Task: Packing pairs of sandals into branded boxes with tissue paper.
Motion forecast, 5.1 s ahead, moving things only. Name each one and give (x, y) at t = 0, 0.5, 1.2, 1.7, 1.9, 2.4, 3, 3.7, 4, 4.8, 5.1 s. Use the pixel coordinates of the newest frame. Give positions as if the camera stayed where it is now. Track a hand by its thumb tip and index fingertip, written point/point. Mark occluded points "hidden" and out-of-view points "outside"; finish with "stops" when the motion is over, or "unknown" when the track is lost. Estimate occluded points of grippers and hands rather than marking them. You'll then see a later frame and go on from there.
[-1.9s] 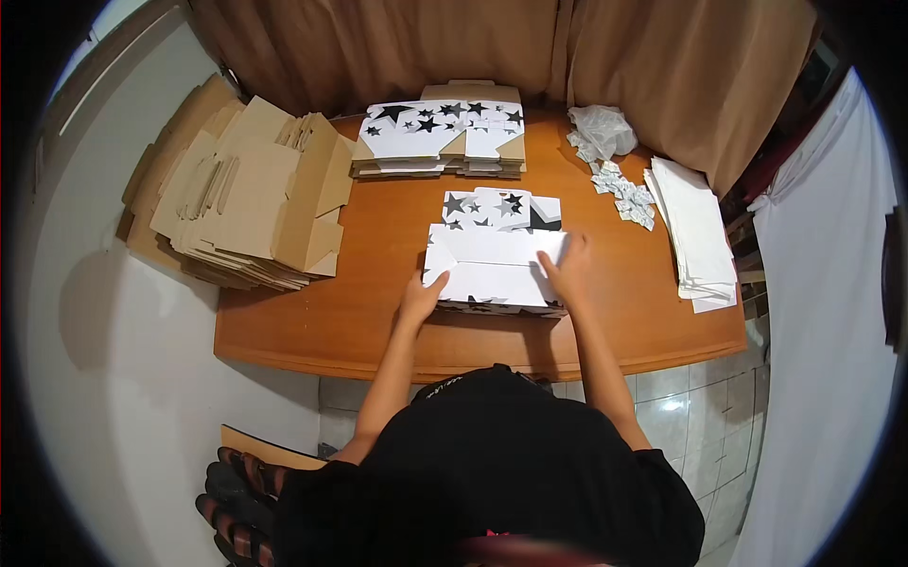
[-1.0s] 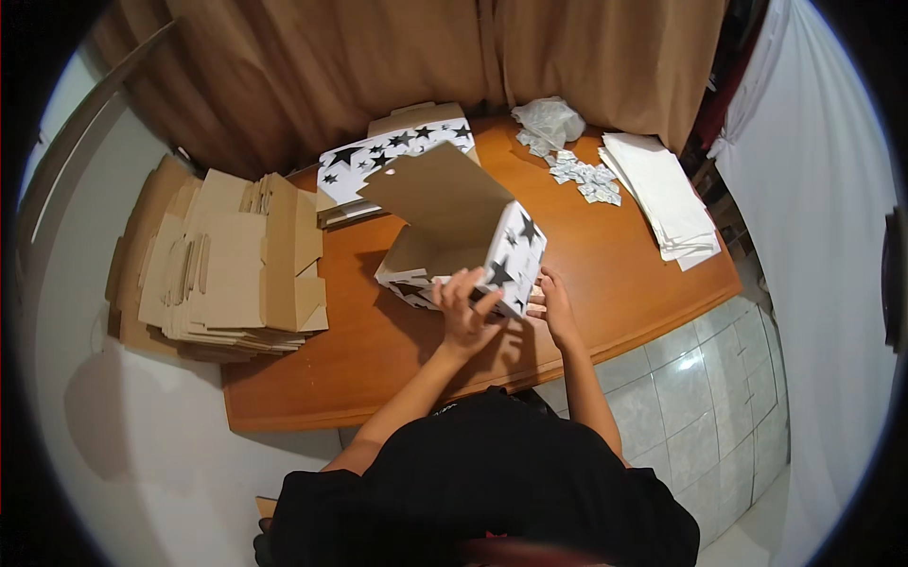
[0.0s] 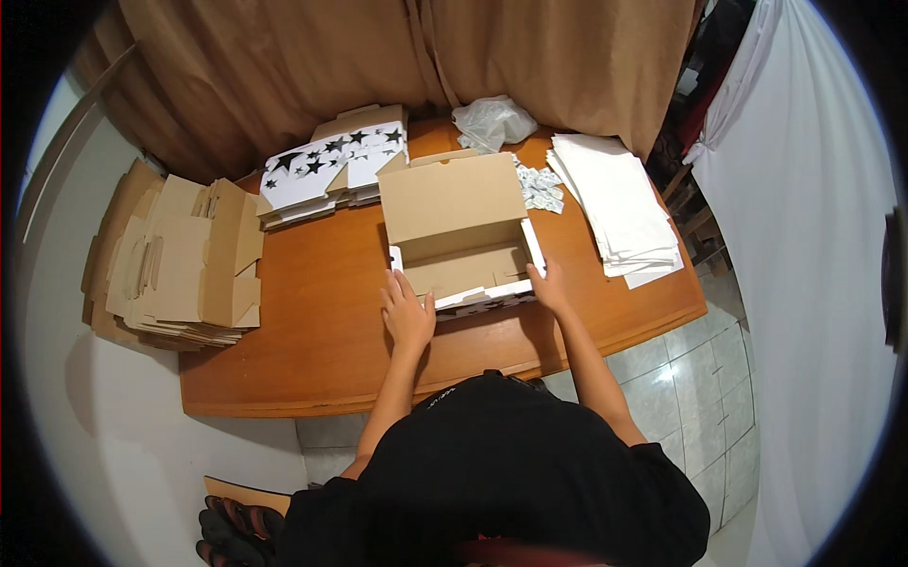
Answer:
star-patterned shoe box: (465, 258) (492, 257) (492, 254) (494, 251) (500, 244) (498, 247) (500, 246) (498, 250) (486, 259) (379, 297) (379, 297)
white tissue paper sheet: (617, 198) (617, 198) (617, 198) (617, 198) (617, 198) (617, 198) (616, 197) (610, 197) (612, 197) (425, 249) (416, 255)
left hand: (431, 294)/(396, 270) (437, 313)/(422, 286) (431, 315)/(427, 303) (434, 296)/(432, 291) (476, 282)/(474, 273) (531, 292)/(525, 279) (530, 291)/(523, 280) (531, 292)/(523, 279) (511, 307)/(509, 294) (383, 334)/(359, 303) (382, 317)/(357, 293)
right hand: (529, 263)/(540, 252) (521, 266)/(526, 247) (468, 308)/(466, 302) (548, 250)/(548, 241) (588, 242)/(602, 229) (601, 249)/(605, 245) (606, 248)/(608, 238) (595, 246)/(612, 242) (604, 233)/(609, 232) (382, 298)/(381, 293) (369, 280)/(372, 282)

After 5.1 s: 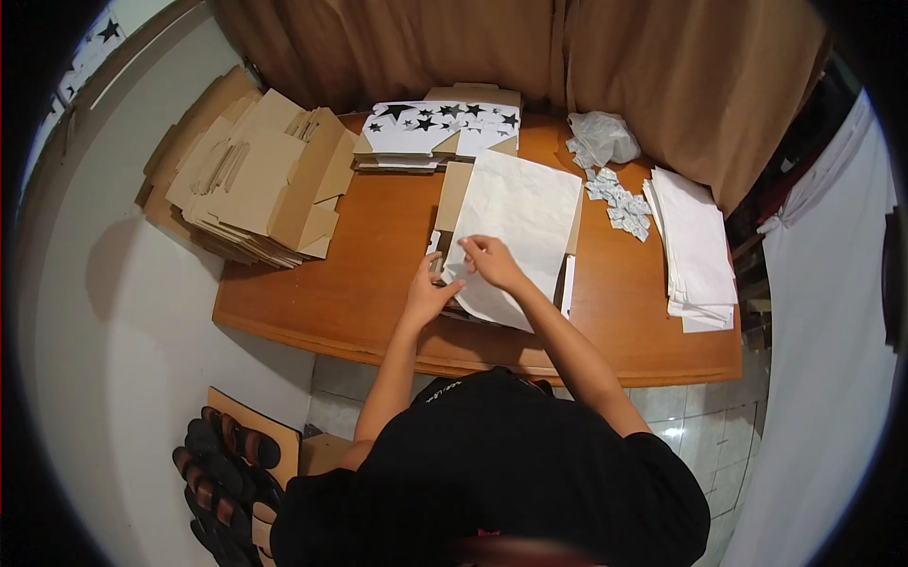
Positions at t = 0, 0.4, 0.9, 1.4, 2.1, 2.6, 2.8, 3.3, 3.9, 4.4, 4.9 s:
star-patterned shoe box: (490, 264) (490, 264) (490, 264) (490, 264) (490, 264) (490, 264) (490, 264) (490, 264) (490, 264) (490, 264) (477, 278)
white tissue paper sheet: (514, 235) (509, 242) (500, 266) (503, 250) (501, 247) (502, 242) (501, 242) (507, 246) (503, 248) (494, 245) (388, 267)
left hand: (462, 283)/(442, 254) (451, 298)/(454, 274) (443, 314)/(433, 287) unknown
right hand: (460, 244)/(460, 248) (513, 239)/(520, 214) (513, 244)/(518, 220) (514, 241)/(516, 216) (515, 245)/(518, 218) (481, 297)/(476, 290) (474, 307)/(472, 298) (505, 271)/(501, 262) (525, 256)/(529, 225) (505, 271)/(516, 247) (466, 317)/(476, 314)

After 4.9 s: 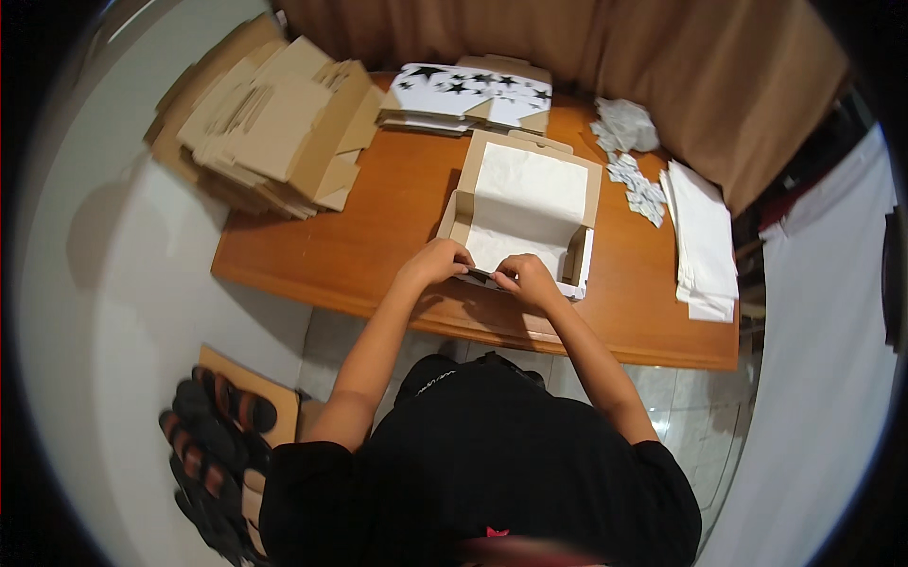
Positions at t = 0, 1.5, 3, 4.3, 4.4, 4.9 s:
star-patterned shoe box: (519, 235) (448, 235) stops
pair of cream sandals: hidden outside (221, 550) (184, 553) (183, 541) (237, 458)
left hand: (466, 273)/(472, 266) (267, 539)/(261, 537) (245, 541)/(256, 545) (210, 548)/(203, 543) (210, 539)/(206, 531) (268, 459)/(267, 443)
right hand: (493, 279)/(501, 278) (272, 519)/(263, 520) (261, 562)/(239, 561) (231, 552)/(211, 535) (232, 543)/(212, 519) (307, 475)/(304, 445)

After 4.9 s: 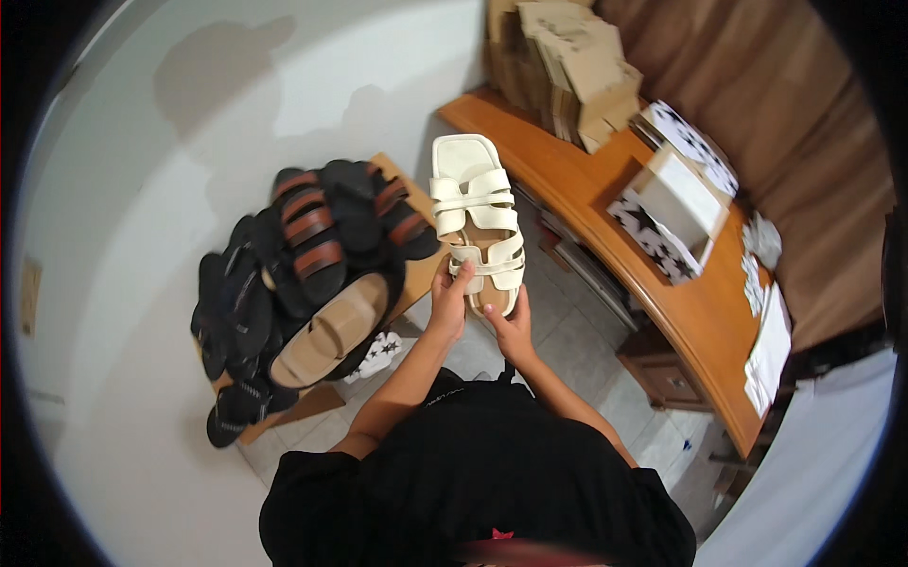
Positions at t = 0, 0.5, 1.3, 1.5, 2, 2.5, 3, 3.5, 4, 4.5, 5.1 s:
pair of cream sandals: (477, 227) (637, 212) (678, 216) (672, 217) (667, 222) (651, 236) (656, 226) stops
left hand: (468, 260)/(469, 249) (622, 239)/(620, 225) (637, 215)/(639, 187) (637, 221)/(638, 186) (635, 228)/(638, 188) unknown
right hand: (484, 304)/(500, 276) (639, 268)/(648, 262) (707, 238)/(711, 246) (700, 237)/(701, 244) (689, 239)/(689, 247) (674, 247)/(683, 255) (675, 245)/(678, 249) (695, 245)/(697, 242) (687, 275)/(697, 269) (675, 280)/(688, 272) (676, 282)/(681, 278)

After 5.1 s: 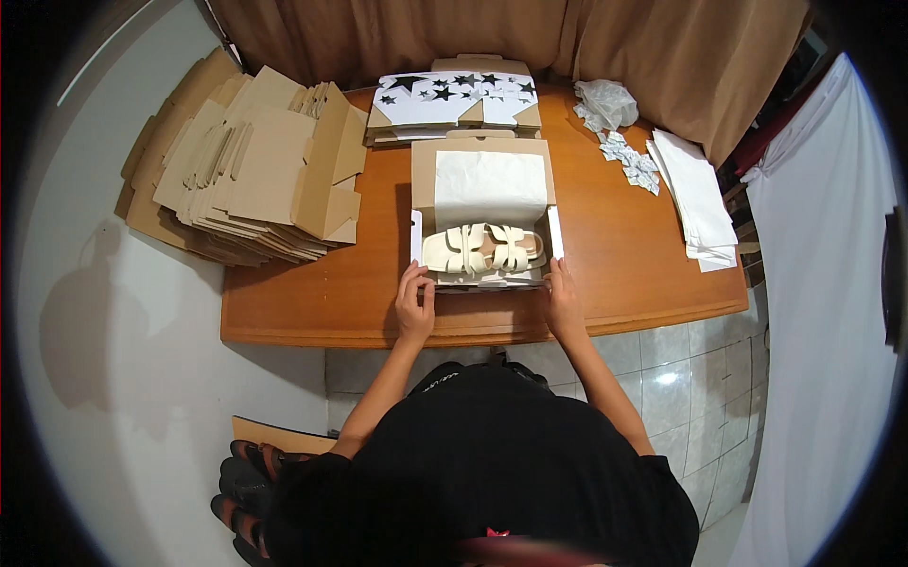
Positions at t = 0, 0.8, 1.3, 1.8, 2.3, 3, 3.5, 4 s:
star-patterned shoe box: (484, 234) (486, 235) (484, 234) (489, 232) (533, 206) (546, 200) stops
white tissue paper sheet: (490, 187) (490, 187) (490, 187) (490, 187) (490, 187) (490, 187) (552, 159) (554, 163)
small silica gel packet: hidden hidden hidden hidden hidden (632, 174) (642, 163) (552, 209)
left hand: (431, 283)/(429, 281) (433, 290)/(428, 285) (429, 277)/(424, 277) (434, 268)/(412, 245) (484, 234)/(466, 212) (506, 216)/(489, 191) (522, 172)/(504, 151) (528, 163)/(498, 136)
right hand: (547, 283)/(548, 275) (553, 285)/(554, 282) (552, 277)/(554, 273) (564, 266)/(568, 245) (604, 242)/(607, 218) (624, 185)/(626, 176) (637, 168)/(637, 164) (589, 173)/(591, 162)

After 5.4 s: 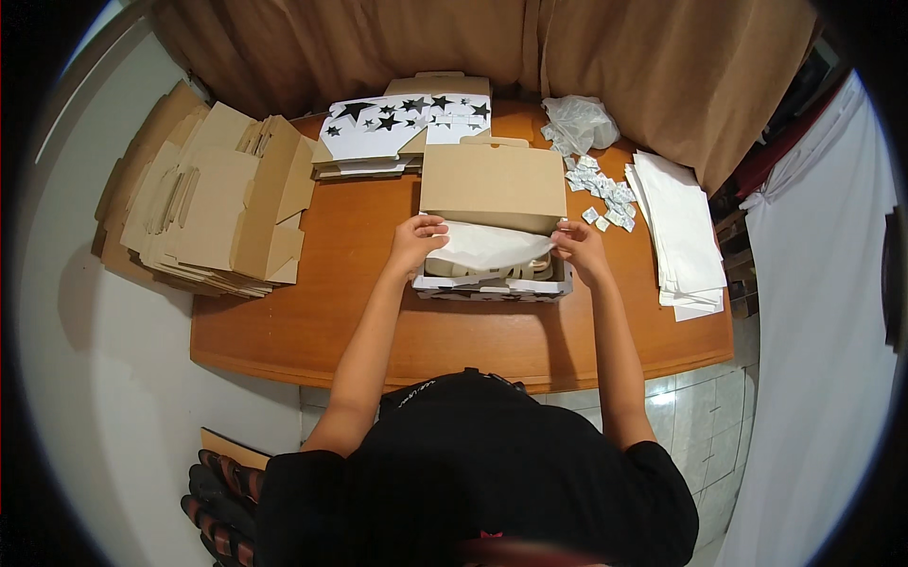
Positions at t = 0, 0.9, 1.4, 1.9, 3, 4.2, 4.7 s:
left hand: (446, 237)/(440, 222) (442, 236)/(430, 204) (439, 245)/(435, 222) (444, 238)/(430, 203) (477, 299)/(475, 280) (468, 327)/(481, 301) (468, 326)/(482, 300)
right hand: (558, 231)/(558, 226) (545, 248)/(555, 221) (551, 245)/(563, 224) (552, 244)/(567, 217) (553, 210)/(572, 192) (527, 292)/(542, 270) (529, 289)/(536, 271)

